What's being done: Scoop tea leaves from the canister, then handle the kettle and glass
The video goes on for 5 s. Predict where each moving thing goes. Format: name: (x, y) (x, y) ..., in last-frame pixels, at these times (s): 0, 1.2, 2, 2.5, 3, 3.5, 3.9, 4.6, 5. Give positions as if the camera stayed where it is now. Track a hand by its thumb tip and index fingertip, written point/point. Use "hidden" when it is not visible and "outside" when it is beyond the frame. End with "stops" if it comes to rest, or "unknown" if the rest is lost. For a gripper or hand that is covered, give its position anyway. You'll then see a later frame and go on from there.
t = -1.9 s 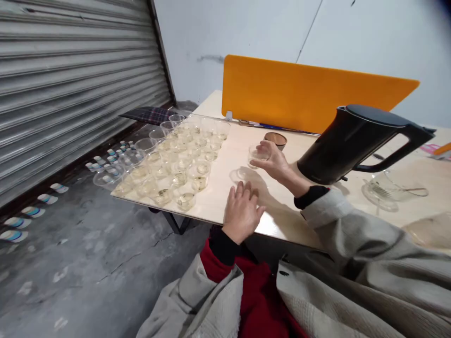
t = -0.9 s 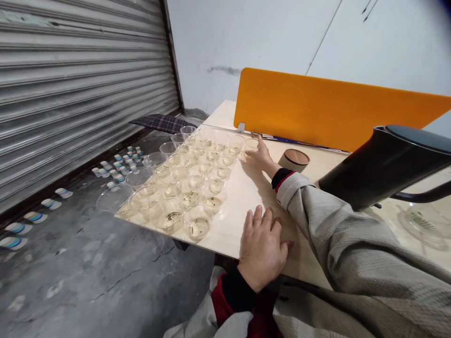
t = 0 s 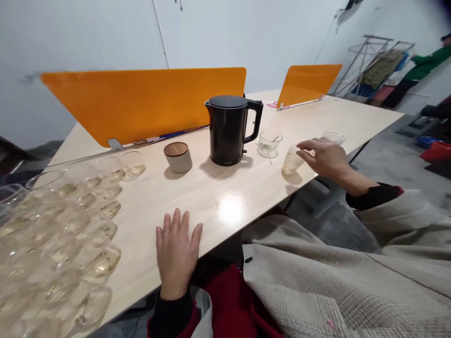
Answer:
clear plastic cup: hidden (251, 160) (198, 190) (194, 193) stops
round wooden lid: (176, 148) (176, 148) (176, 148) (176, 148) (176, 148) (176, 148) (176, 148) (176, 151) (180, 139)
right hand: (296, 151)/(293, 150) (257, 163)/(253, 168) (200, 191)/(199, 196) (194, 188)/(189, 178) (172, 156)/(178, 141) (189, 168)/(190, 182) (198, 159)/(195, 172) (168, 155)/(172, 141) (171, 148)/(177, 129)

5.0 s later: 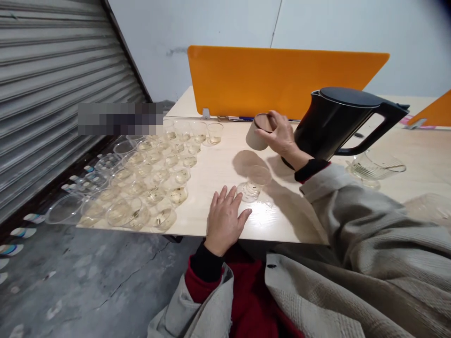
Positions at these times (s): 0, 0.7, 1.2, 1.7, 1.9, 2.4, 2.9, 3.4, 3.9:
beige ceramic tea canister: (258, 136) (268, 215) (258, 215) (260, 213) (263, 212) (260, 211) (262, 212) (264, 213) (267, 218)
round wooden lid: (264, 123) (280, 208) (269, 209) (302, 195) (309, 191) (304, 199) stops
left hand: (249, 209)/(243, 195) (266, 225)/(254, 199) (277, 232)/(255, 191) (273, 230)/(254, 194) (273, 230)/(254, 193) (269, 227)/(254, 193) (275, 231)/(255, 193) (277, 233)/(255, 194) (280, 238)/(257, 197)
right hand: (253, 128)/(265, 111) (266, 226)/(271, 186) (254, 223)/(262, 187) (287, 203)/(294, 170) (295, 192)/(304, 173) (355, 176)/(382, 161) (387, 148)/(397, 175) unknown

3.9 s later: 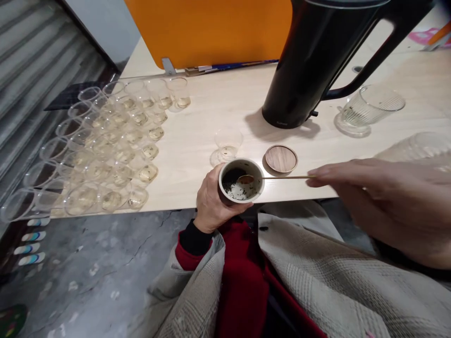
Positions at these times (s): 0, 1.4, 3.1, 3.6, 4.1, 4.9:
long golden spoon: hidden (263, 186) (306, 107) hidden hidden (385, 108)

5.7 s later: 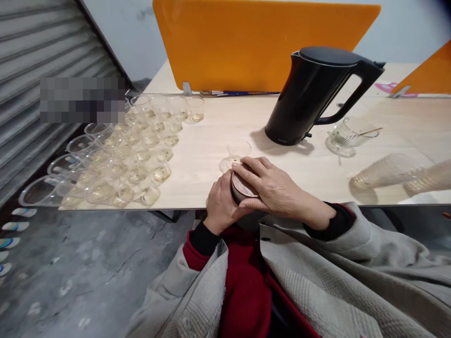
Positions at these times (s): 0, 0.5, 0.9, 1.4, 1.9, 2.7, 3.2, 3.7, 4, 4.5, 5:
beige ceramic tea canister: (240, 190) (244, 192) (278, 155) (241, 118) (233, 125) stops
round wooden lid: (246, 181) (251, 184) (293, 145) (245, 104) (234, 112) stops
black electric kettle: (307, 96) (307, 96) (307, 96) (307, 96) (307, 96) (304, 101) (312, 118) (322, 141) (318, 151) (311, 154) (309, 152)
left hand: (260, 205)/(235, 168) (260, 206)/(240, 170) (242, 189)/(239, 176) (243, 187)/(239, 176) (245, 188)/(241, 177) (245, 187)/(241, 178) (285, 181)/(272, 156) (317, 173)/(289, 150) (320, 181)/(288, 159) (311, 176)/(284, 161) (307, 174)/(283, 160)
right hand: (238, 212)/(231, 167) (241, 205)/(233, 167) (274, 159)/(280, 120) (235, 116)/(237, 93) (224, 123)/(224, 106) (357, 71)/(352, 74) (369, 103)/(372, 112) (389, 98)/(405, 111) (373, 98)/(390, 112) (335, 101)/(350, 105) (325, 101)/(348, 105)

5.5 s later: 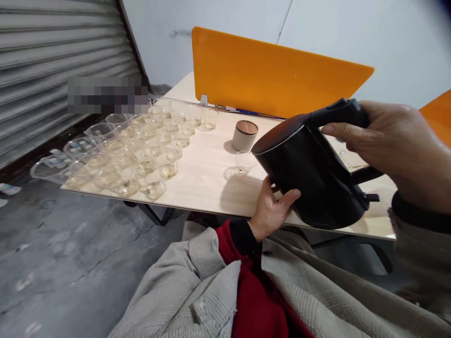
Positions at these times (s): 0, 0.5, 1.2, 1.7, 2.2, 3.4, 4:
clear plastic cup: (243, 164) (243, 164) (243, 164) (243, 164) (243, 164) (245, 172) (241, 181)
black electric kettle: (310, 172) (312, 171) (312, 136) (307, 129) (311, 128) stops
left hand: (304, 188)/(283, 176) (309, 190)/(287, 176) (290, 203)/(287, 182) (228, 169)/(226, 164) (231, 172)/(226, 164) unknown
right hand: (321, 129)/(335, 134) (334, 130)/(352, 139) (358, 117)/(365, 124) (344, 113)/(351, 120) (343, 132)/(365, 123) (243, 182)/(245, 163) (244, 187)/(243, 173)

